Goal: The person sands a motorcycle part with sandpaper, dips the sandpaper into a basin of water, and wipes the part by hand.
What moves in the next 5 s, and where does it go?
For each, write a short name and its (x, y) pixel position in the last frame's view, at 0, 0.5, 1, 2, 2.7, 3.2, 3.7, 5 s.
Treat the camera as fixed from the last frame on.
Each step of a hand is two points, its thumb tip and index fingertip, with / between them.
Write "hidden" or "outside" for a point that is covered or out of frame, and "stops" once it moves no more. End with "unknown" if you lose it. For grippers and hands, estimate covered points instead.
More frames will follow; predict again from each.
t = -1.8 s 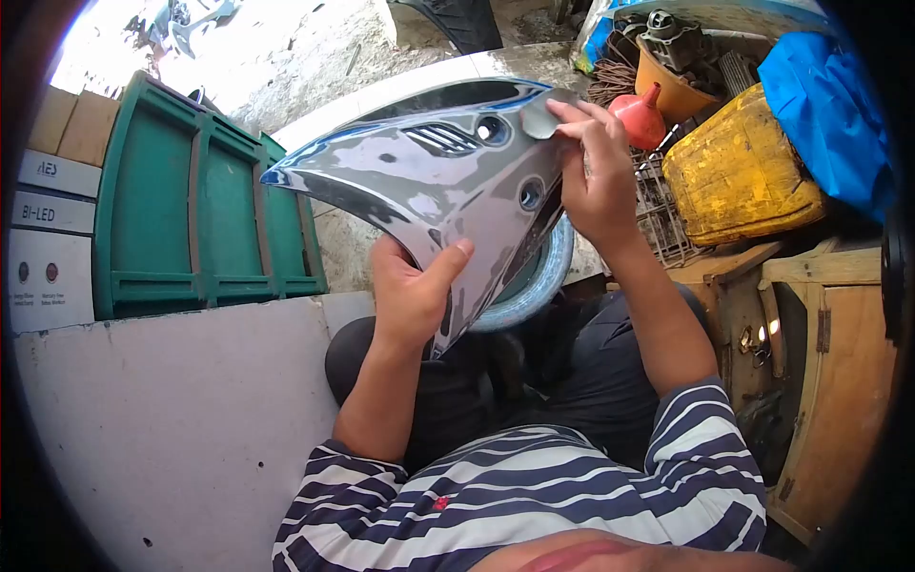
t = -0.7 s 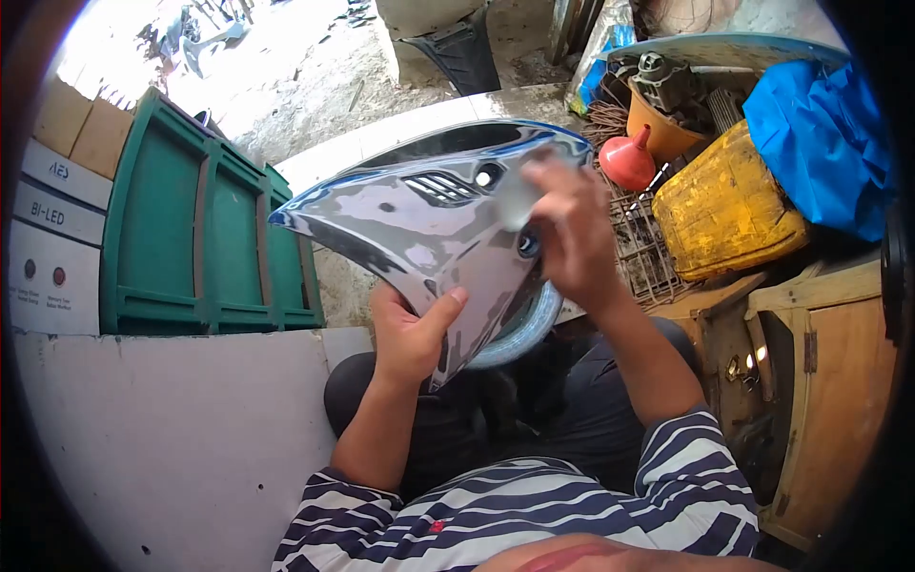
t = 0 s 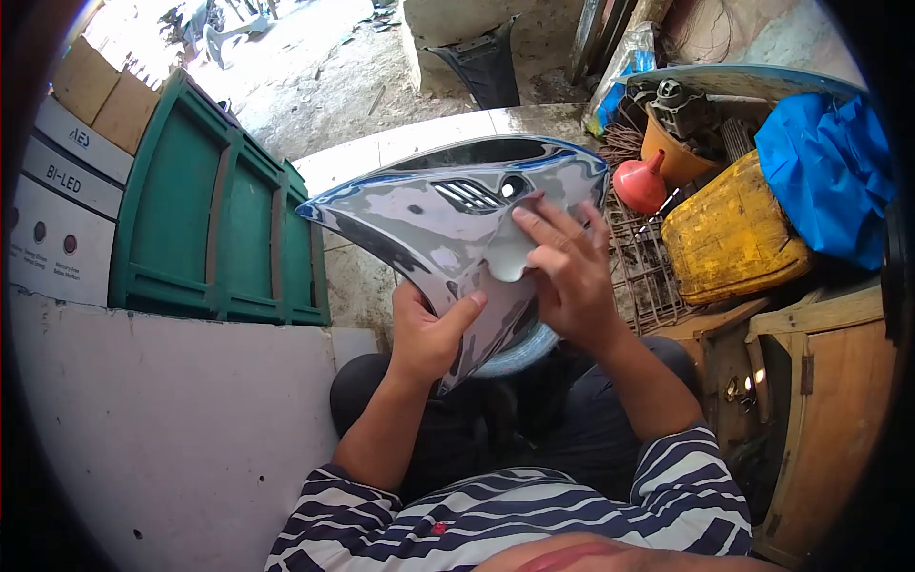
gray and blue motorcycle fairing panel: (462, 240) (464, 240) (467, 241) (458, 236) (458, 236) (446, 229) (446, 230) (461, 234)
small gray piece of sandpaper: (512, 246) (556, 202) (586, 181) (511, 251) (556, 203) (498, 260) (527, 230) (573, 197)
right hand: (544, 252)/(540, 247) (568, 222)/(572, 212) (594, 203)/(593, 185) (528, 271)/(533, 262) (565, 231)/(568, 219) (521, 276)/(521, 269) (545, 247)/(549, 240) (583, 217)/(580, 201)

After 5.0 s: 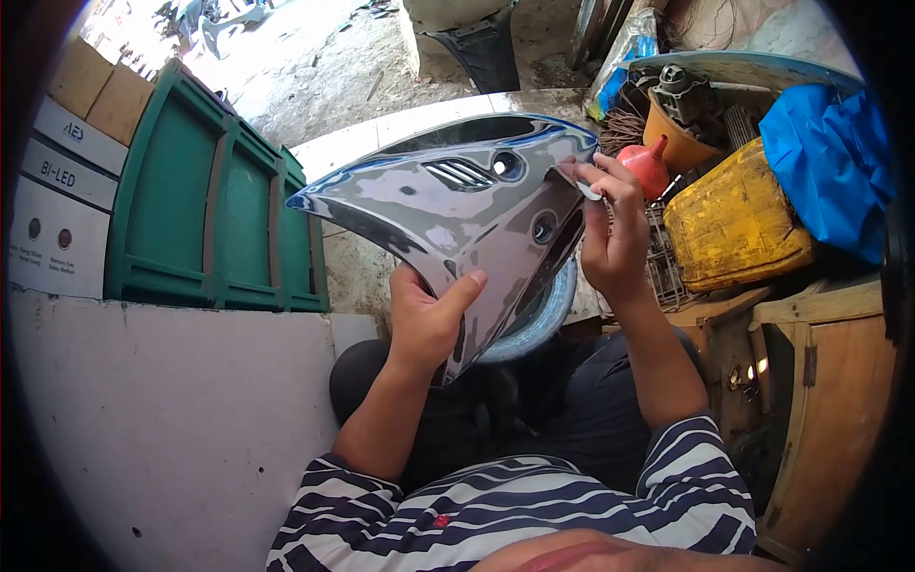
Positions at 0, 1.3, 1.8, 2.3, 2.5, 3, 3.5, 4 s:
gray and blue motorcycle fairing panel: (462, 214) (464, 216) (453, 212) (445, 209) (447, 209) (438, 207) (450, 210) (460, 214)
small gray piece of sandpaper: (578, 177) (545, 203) (493, 263) (555, 198) (528, 222) (506, 242) (552, 196) (566, 172)
left hand: (477, 276)/(470, 242) (477, 274)/(470, 242) (470, 265)/(466, 230) (459, 264)/(446, 229) (461, 263)/(446, 224) (453, 259)/(441, 221) (462, 266)/(451, 225) (471, 270)/(461, 232)
right hand: (587, 198)/(584, 182) (560, 227)/(561, 207) (519, 276)/(518, 263) (567, 216)/(568, 198) (543, 244)/(546, 230) (533, 253)/(528, 241) (560, 217)/(566, 203) (575, 204)/(582, 189)

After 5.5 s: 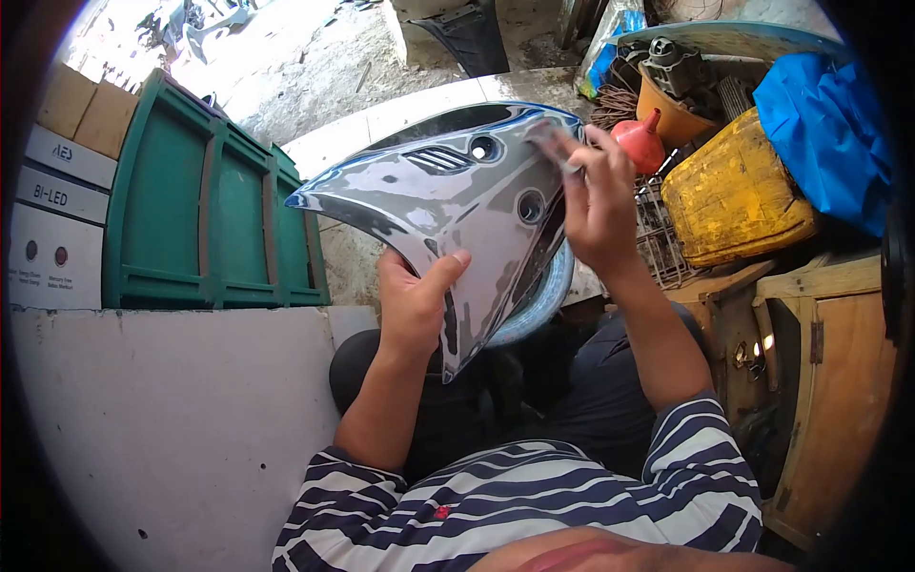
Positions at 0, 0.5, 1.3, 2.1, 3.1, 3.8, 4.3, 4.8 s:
small gray piece of sandpaper: (550, 144) (533, 165) (505, 189) (511, 182) (565, 140) (514, 172) (576, 132) (545, 158)
right hand: (563, 175)/(569, 159) (549, 195)/(553, 178) (532, 214)/(530, 195) (537, 208)/(537, 194) (573, 168)/(574, 151) (552, 199)/(549, 188) (579, 166)/(581, 147) (552, 191)/(555, 174)

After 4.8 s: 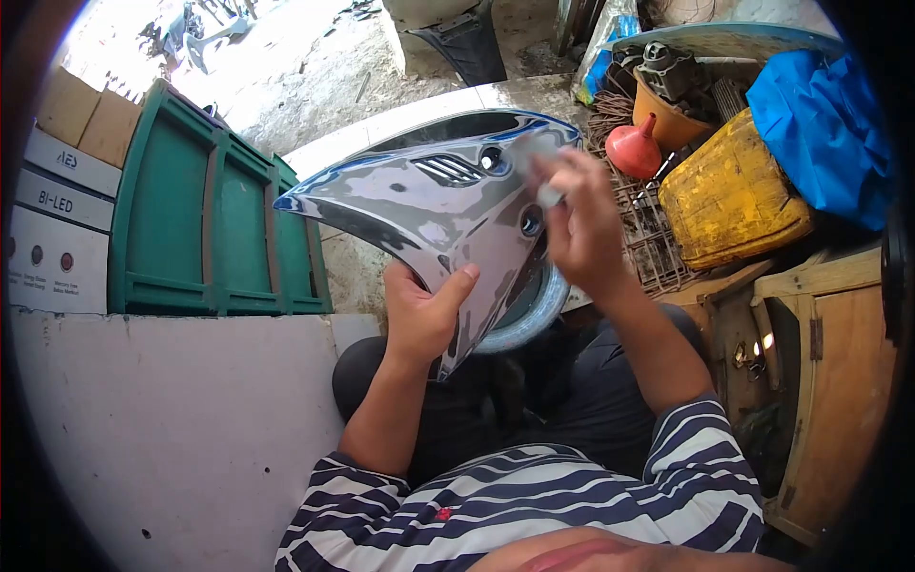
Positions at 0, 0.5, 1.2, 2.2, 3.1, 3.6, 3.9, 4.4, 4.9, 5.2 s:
small gray piece of sandpaper: (539, 166) (483, 232) (527, 177) (508, 200) (567, 141) (529, 166) (565, 143) (543, 159) (500, 212) (542, 167)
right hand: (547, 198)/(549, 181) (518, 243)/(514, 229) (547, 211)/(545, 196) (532, 231)/(536, 220) (565, 179)/(573, 168) (544, 207)/(553, 192) (567, 182)/(574, 169) (551, 200)/(559, 190) (527, 225)/(531, 217) (546, 202)/(554, 188)

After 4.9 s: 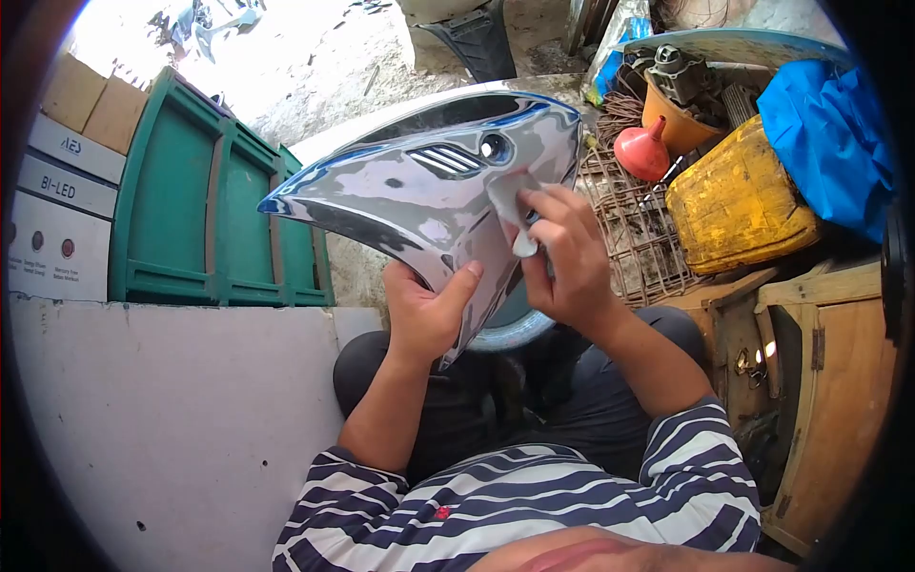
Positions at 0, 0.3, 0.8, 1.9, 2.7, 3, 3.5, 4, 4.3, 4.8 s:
small gray piece of sandpaper: (510, 209) (553, 165) (500, 226) (532, 198) (513, 214) (552, 180) (494, 243) (528, 195) (504, 226) (521, 198)
right hand: (537, 223)/(542, 215) (556, 200)/(565, 186) (526, 247)/(532, 238) (542, 225)/(550, 216) (525, 253)/(535, 239) (553, 211)/(563, 199) (511, 274)/(521, 255) (544, 230)/(550, 214) (517, 264)/(525, 247) (540, 233)/(546, 217)

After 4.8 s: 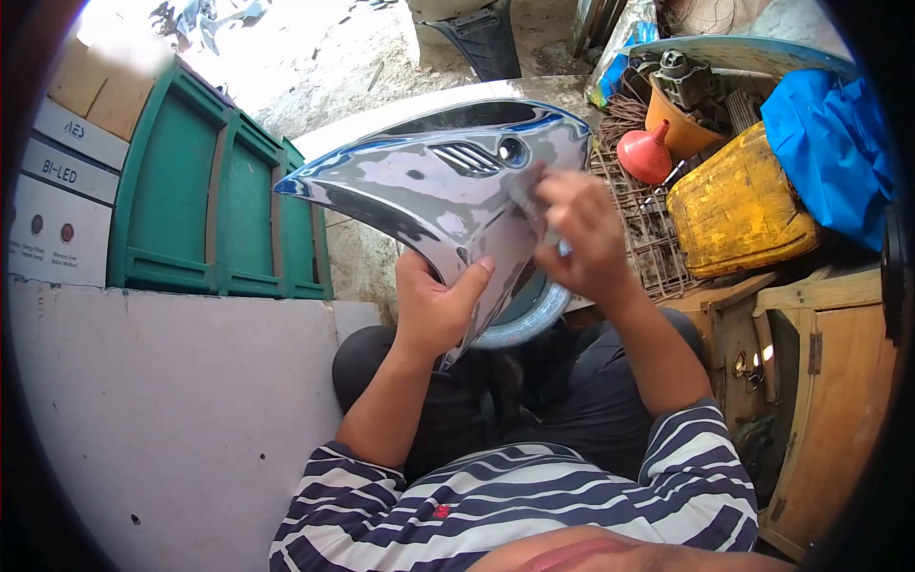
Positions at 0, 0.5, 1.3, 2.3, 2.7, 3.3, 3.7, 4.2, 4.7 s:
small gray piece of sandpaper: (528, 194) (584, 158) (586, 158) (545, 201) (562, 191) (528, 192) (521, 200) (581, 165) (580, 163)
right hand: (546, 231)/(552, 214) (578, 192)/(583, 175) (580, 188)/(582, 158) (551, 222)/(546, 195) (561, 212)/(562, 180) (552, 222)/(553, 198) (546, 232)/(549, 218) (573, 192)/(583, 177) (576, 188)/(582, 160)

